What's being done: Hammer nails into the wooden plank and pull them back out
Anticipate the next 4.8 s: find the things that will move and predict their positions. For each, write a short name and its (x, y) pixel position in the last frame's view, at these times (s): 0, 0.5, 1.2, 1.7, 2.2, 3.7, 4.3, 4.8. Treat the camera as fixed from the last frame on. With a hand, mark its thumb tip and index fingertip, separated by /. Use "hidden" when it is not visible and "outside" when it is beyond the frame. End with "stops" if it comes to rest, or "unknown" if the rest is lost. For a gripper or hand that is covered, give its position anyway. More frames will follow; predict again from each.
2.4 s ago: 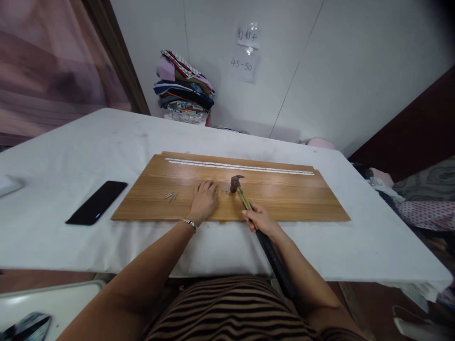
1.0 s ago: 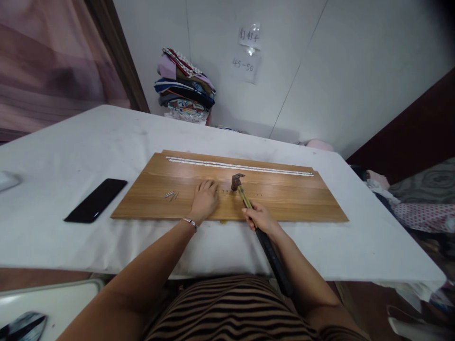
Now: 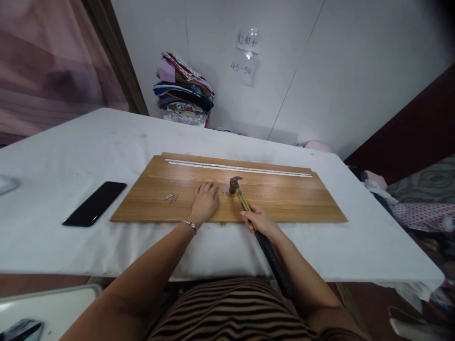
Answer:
left hand: (216, 193)/(219, 189) (216, 193)/(218, 189) (216, 193)/(218, 189) (216, 193)/(219, 189) (216, 193)/(218, 189) (216, 193)/(219, 189) (214, 192)/(216, 196) (190, 192)/(190, 189)

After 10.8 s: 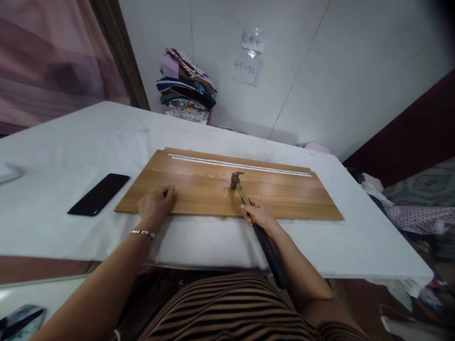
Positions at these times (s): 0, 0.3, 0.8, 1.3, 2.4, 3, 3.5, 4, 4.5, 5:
left hand: (172, 188)/(171, 196) (173, 188)/(172, 196) (188, 189)/(185, 192) (198, 191)/(198, 188) stops

